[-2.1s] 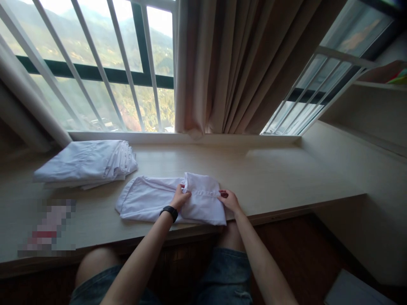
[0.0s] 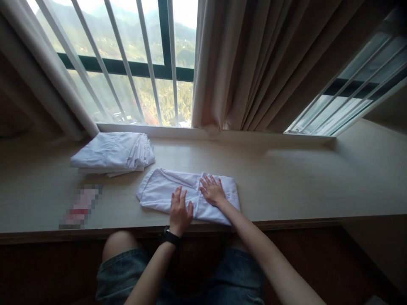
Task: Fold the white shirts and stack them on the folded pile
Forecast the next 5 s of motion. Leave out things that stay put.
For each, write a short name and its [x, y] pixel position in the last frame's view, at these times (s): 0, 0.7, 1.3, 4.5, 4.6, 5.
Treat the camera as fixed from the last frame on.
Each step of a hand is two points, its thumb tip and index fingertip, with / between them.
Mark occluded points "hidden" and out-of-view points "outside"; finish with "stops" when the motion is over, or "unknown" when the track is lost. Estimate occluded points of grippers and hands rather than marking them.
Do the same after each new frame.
white collared shirt: [189, 195] [190, 199] [185, 199] [199, 201] stops
right hand: [200, 188]/[200, 179] [196, 195]/[196, 185] [180, 179]/[180, 177] unknown

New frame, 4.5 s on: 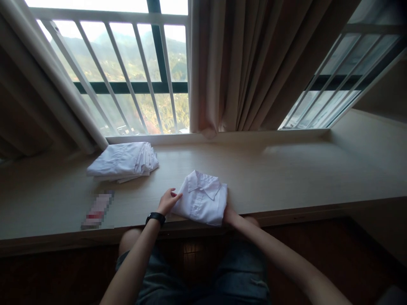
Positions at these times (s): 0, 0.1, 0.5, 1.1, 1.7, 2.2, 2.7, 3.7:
left hand: [182, 194]/[178, 191] [183, 193]/[180, 192] [188, 183]/[184, 181] [192, 179]/[190, 180] [185, 194]/[184, 198] [187, 181]/[186, 178] [194, 189]/[196, 179] [199, 190]/[194, 180]

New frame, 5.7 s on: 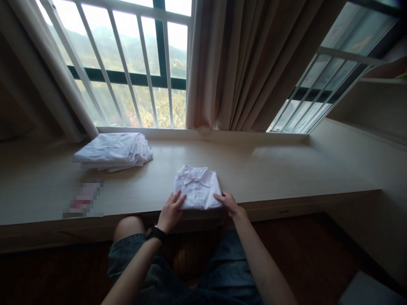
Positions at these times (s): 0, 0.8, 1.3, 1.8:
white collared shirt: [198, 188] [216, 171] [233, 161] [245, 157]
left hand: [180, 209]/[185, 194] [173, 194]/[173, 185] [174, 194]/[175, 185] [173, 195]/[176, 183]
right hand: [214, 194]/[214, 193] [233, 176]/[237, 170] [226, 163]/[229, 158] [235, 158]/[237, 156]

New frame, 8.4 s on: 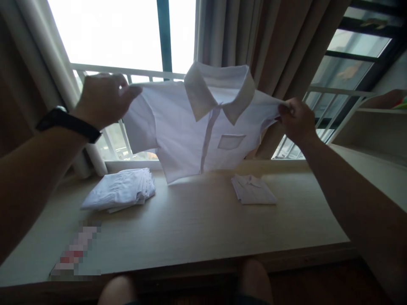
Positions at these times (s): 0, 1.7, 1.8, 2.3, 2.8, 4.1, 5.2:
white long-sleeved shirt: [203, 127] [191, 209] [192, 210] [189, 214] [184, 226] stops
pile of white shirts: [122, 189] [104, 185] [101, 188] stops
left hand: [141, 91]/[128, 96] [144, 196]/[145, 193] [150, 202]/[151, 195] [176, 277]/[189, 267] [156, 303]/[158, 275] [159, 289]/[160, 273] [162, 299]/[153, 275]
right hand: [280, 115]/[280, 115] [237, 236]/[234, 224] [237, 236]/[233, 224] [233, 257]/[227, 245] [240, 222]/[246, 210] [259, 237]/[258, 235] [279, 251]/[275, 243]

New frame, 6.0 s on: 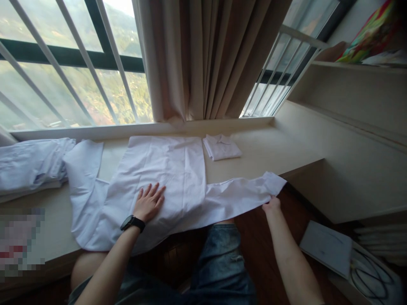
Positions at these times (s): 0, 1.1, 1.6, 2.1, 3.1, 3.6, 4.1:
white long-sleeved shirt: [159, 188] [157, 187] [149, 190] [146, 190] [155, 186] [156, 188] [157, 192]
right hand: [271, 185]/[265, 185] [272, 137]/[265, 130] unknown

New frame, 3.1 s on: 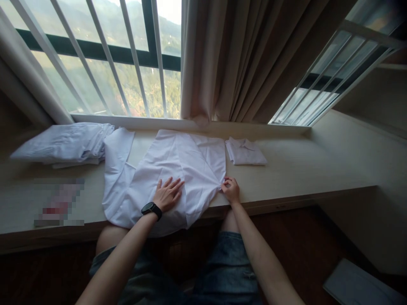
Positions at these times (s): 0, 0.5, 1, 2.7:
left hand: [181, 192]/[185, 183] [182, 202]/[182, 194] [200, 225]/[198, 225] [201, 236]/[199, 235]
right hand: [222, 184]/[223, 186] [219, 183]/[219, 185] [220, 183]/[220, 184] [219, 166]/[221, 165]

